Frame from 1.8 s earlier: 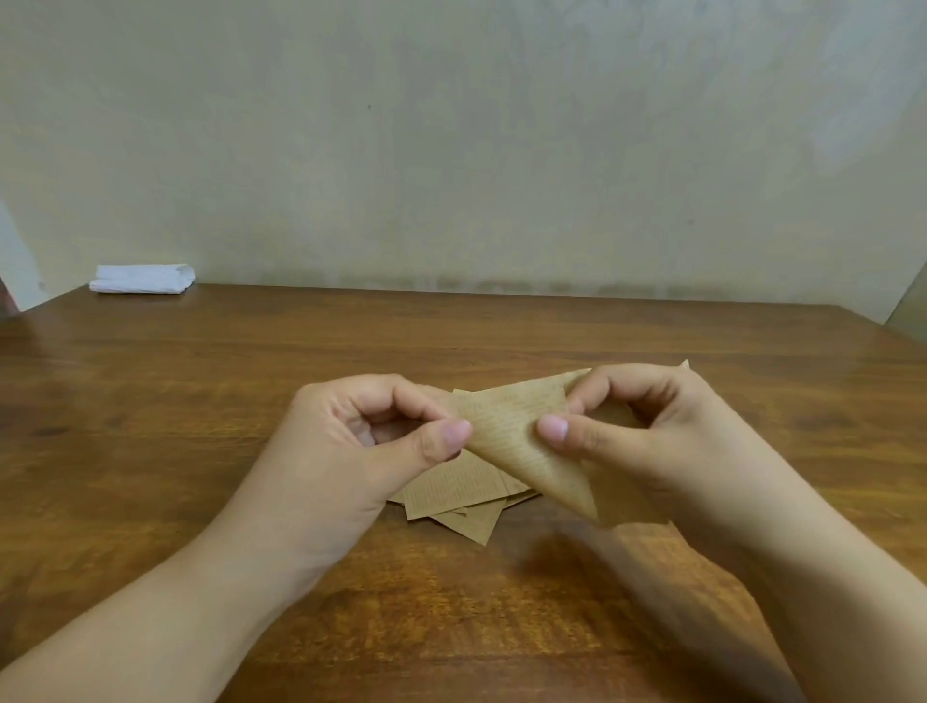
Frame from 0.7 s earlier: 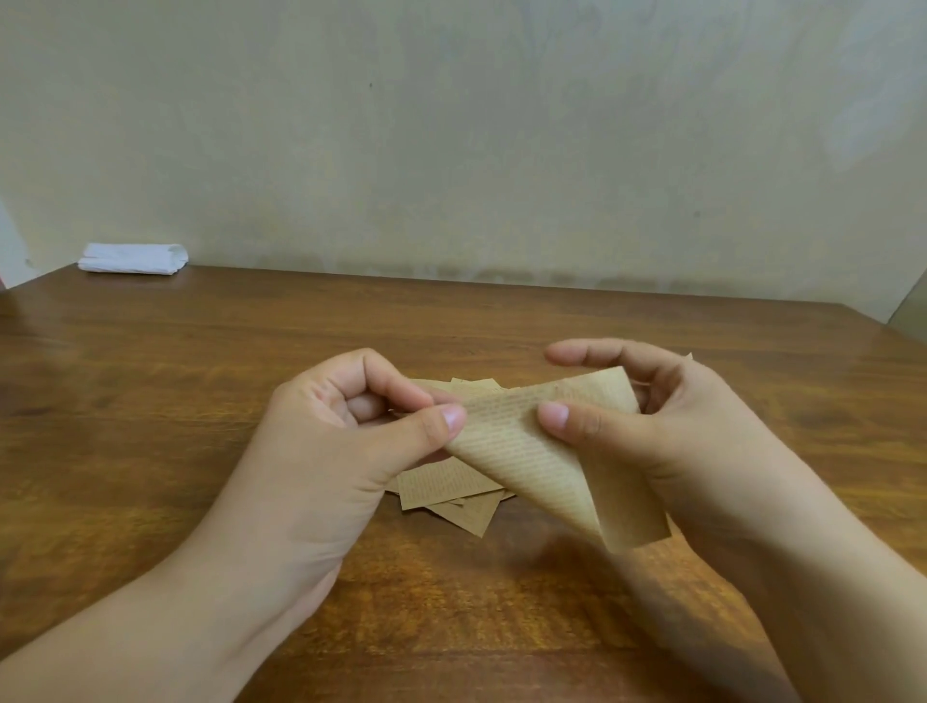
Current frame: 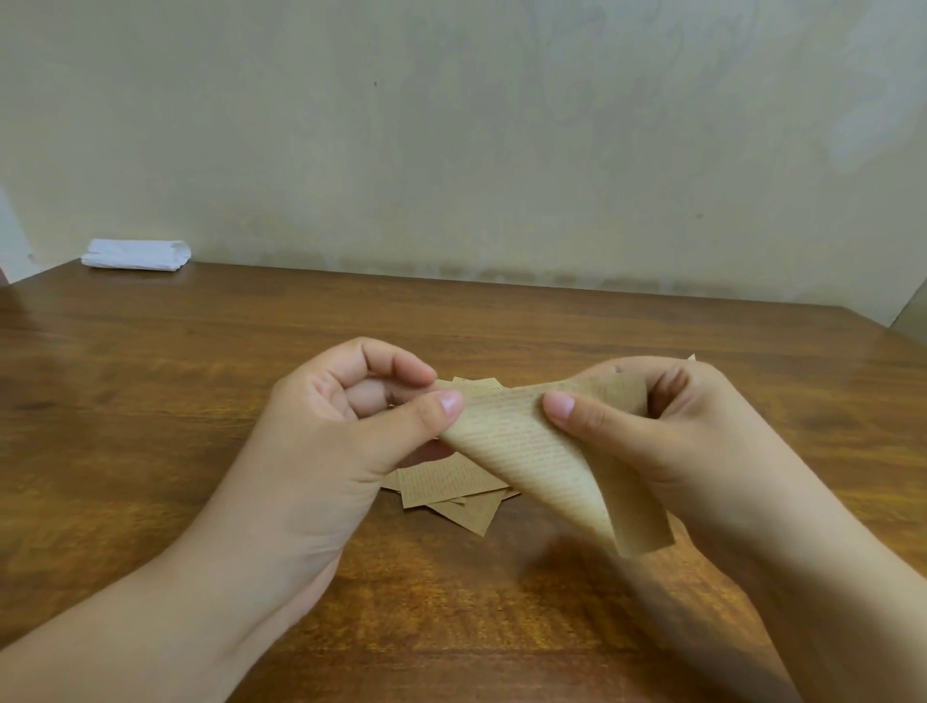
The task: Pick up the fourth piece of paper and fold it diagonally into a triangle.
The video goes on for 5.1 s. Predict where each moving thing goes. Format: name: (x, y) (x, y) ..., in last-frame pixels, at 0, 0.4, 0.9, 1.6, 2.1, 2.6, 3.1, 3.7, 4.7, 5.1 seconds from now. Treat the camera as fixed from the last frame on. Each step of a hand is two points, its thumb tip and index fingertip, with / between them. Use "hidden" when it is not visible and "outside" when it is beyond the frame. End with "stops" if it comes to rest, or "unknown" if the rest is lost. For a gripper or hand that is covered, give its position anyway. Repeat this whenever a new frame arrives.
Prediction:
brown printed paper sheet: (562, 452) (554, 431) (550, 428) (548, 423) (548, 423) (549, 422) (553, 436) (558, 437) (560, 433) (552, 440)
left hand: (487, 424)/(447, 382) (442, 385)/(416, 351) (430, 374)/(407, 341) (442, 389)/(451, 366) (438, 382)/(454, 380) (433, 374)/(446, 377) (456, 405)/(461, 383) (464, 410)/(473, 376) (448, 389)/(477, 362) (472, 435)/(492, 388)
right hand: (553, 404)/(533, 415) (555, 393)/(541, 395) (552, 389)/(534, 395) (563, 384)/(539, 387) (536, 378)/(533, 381) (560, 380)/(540, 388) (554, 392)/(532, 389) (555, 388)/(534, 405) (554, 390)/(535, 399) (548, 396)/(527, 400)

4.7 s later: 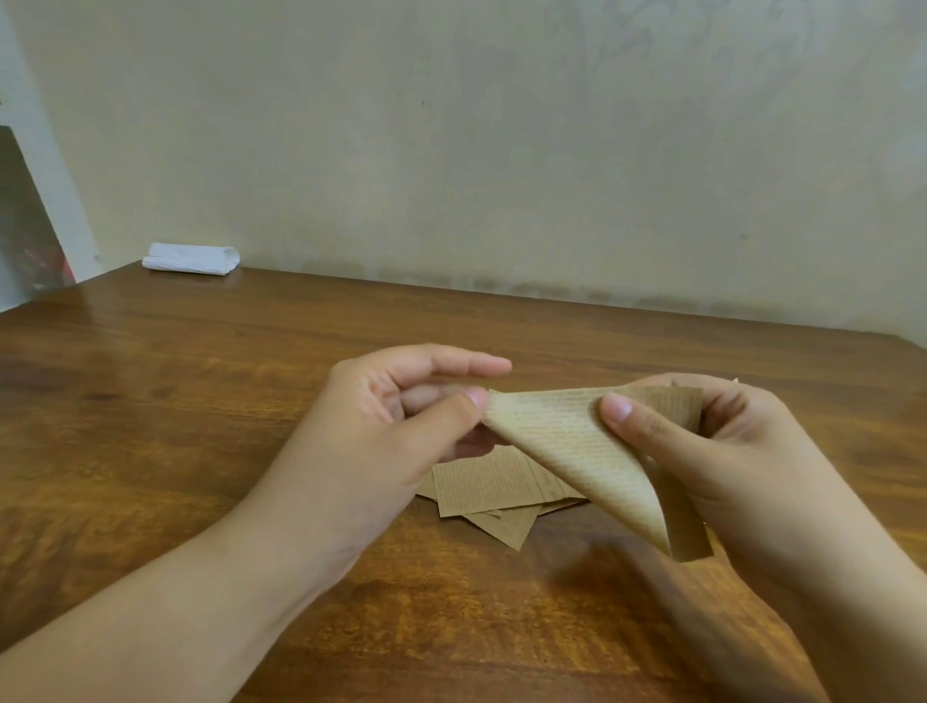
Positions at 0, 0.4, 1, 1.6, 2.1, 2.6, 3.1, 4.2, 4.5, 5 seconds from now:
brown printed paper sheet: (608, 452) (601, 459) (604, 461) (600, 467) (599, 465) (602, 466) (600, 455) (615, 597) (614, 594) (608, 592)
left hand: (496, 402)/(528, 377) (520, 449)/(541, 403) (547, 453)/(547, 400) (524, 453)/(539, 413) (524, 453)/(537, 404) (523, 458)/(544, 410) (477, 400)/(518, 358) (585, 667)/(599, 587) (592, 693)/(645, 582) (583, 692)/(631, 569)
right hand: (605, 409)/(582, 417) (598, 414)/(573, 417) (605, 414)/(578, 429) (595, 428)/(581, 444) (596, 427)/(579, 451) (597, 432)/(573, 441) (603, 423)/(605, 453) (564, 561)/(570, 547) (563, 558)/(573, 543) (558, 549)/(569, 500)

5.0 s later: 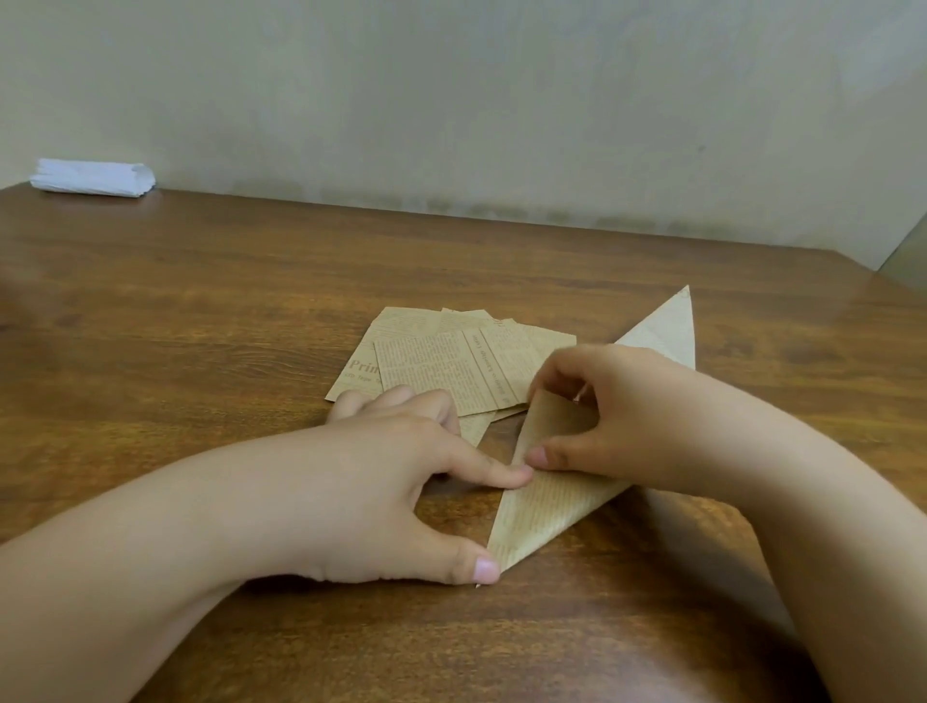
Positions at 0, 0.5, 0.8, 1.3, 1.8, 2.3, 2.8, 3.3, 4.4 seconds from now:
left hand: (531, 567)/(579, 457) (533, 556)/(579, 453) (536, 557)/(582, 462) (530, 564)/(574, 464) (527, 563)/(570, 462) (529, 559)/(572, 465) (521, 571)/(557, 475) (529, 571)/(578, 468) (526, 568)/(575, 467)
right hand: (511, 449)/(522, 404) (546, 441)/(580, 474) (557, 445)/(552, 431) (570, 647)/(499, 581) (648, 568)/(586, 533) (689, 526)/(643, 518) (478, 546)/(493, 553) (594, 510)/(610, 523) (584, 620)/(513, 559)

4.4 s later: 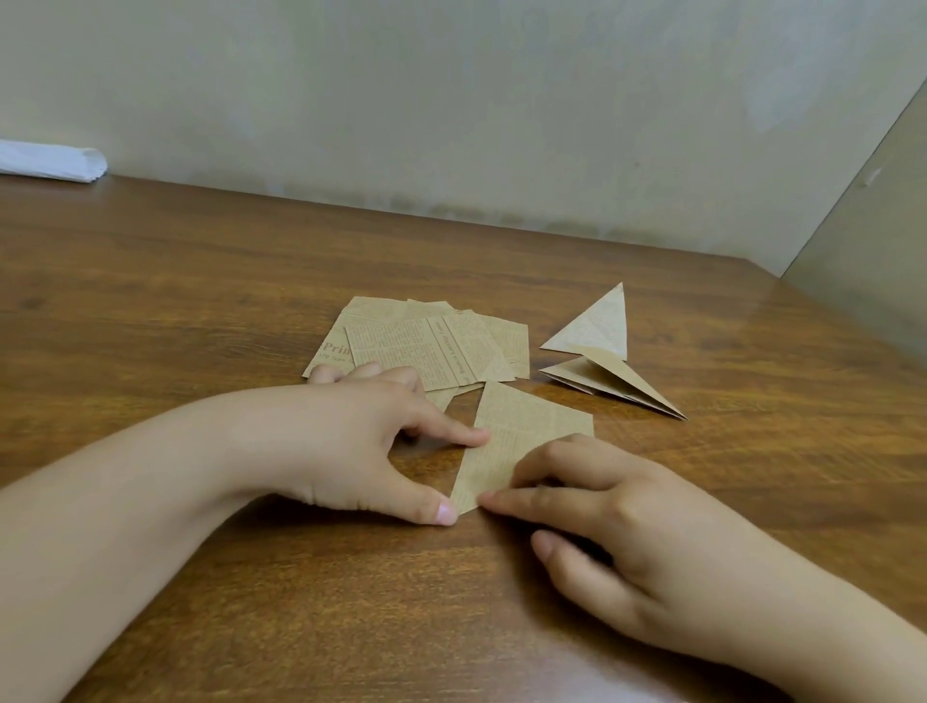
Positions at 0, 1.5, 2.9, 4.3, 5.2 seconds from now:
brown printed paper sheet: (514, 442) (553, 517) (537, 536) (553, 470) (548, 501)
left hand: (484, 505)/(524, 426) (548, 532)/(553, 506) (533, 486)/(530, 470) (546, 441)/(563, 397) (517, 493)/(525, 453)
right hand: (530, 540)/(473, 502) (581, 700)/(570, 591) (533, 558)/(556, 410) (558, 447)/(560, 357) (514, 474)/(517, 380)

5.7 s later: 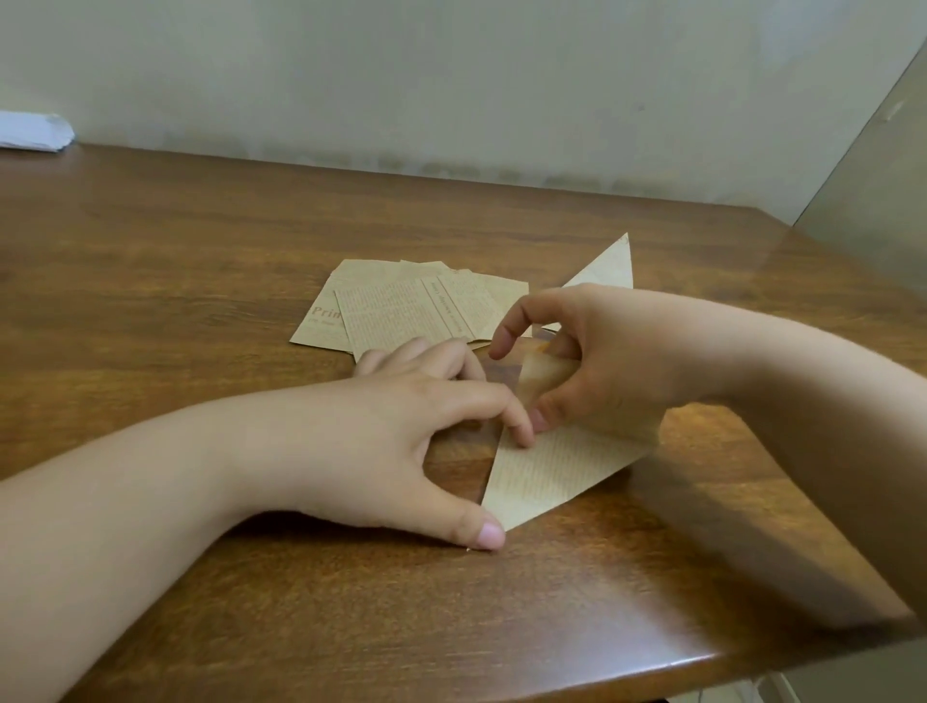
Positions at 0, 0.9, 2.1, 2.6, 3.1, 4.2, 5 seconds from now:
left hand: (530, 545)/(572, 432) (537, 511)/(575, 453) (534, 504)/(571, 436) (534, 505)/(566, 442) (528, 507)/(561, 440) (534, 505)/(548, 411) (531, 538)/(547, 440)
right hand: (507, 430)/(484, 353) (504, 429)/(482, 348) (608, 515)/(539, 492) (671, 471)/(606, 468) (544, 412)/(577, 428) (498, 509)/(507, 519) (490, 500)/(502, 511)

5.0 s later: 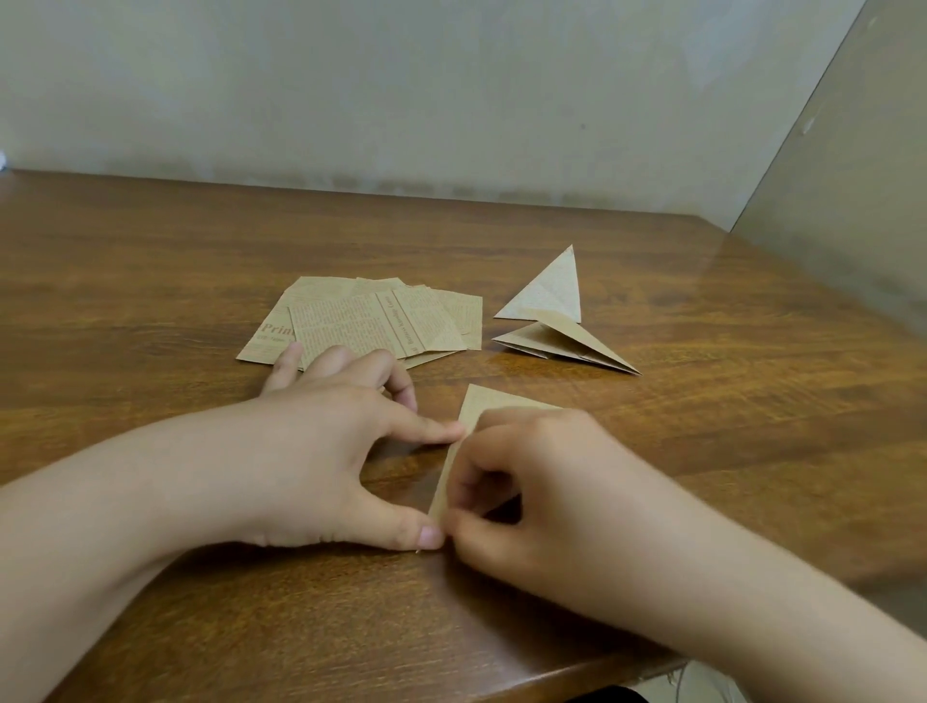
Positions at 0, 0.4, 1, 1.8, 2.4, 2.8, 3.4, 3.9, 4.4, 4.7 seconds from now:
brown printed paper sheet: (495, 446) (500, 451) (496, 458) (527, 518) (533, 546) (531, 517) (545, 517) (539, 537) (527, 524) (524, 518)
left hand: (475, 545)/(492, 449) (462, 528)/(490, 424) (464, 471)/(477, 435) (521, 552)/(516, 496) (537, 600)/(539, 534) unknown
right hand: (438, 511)/(449, 521) (547, 477)/(548, 482) (572, 596)/(530, 516) outside/(537, 623) (540, 633)/(558, 635) (535, 573)/(559, 574) (564, 600)/(581, 603) (583, 628)/(600, 624) (574, 587)/(592, 592) (575, 574)/(592, 585)

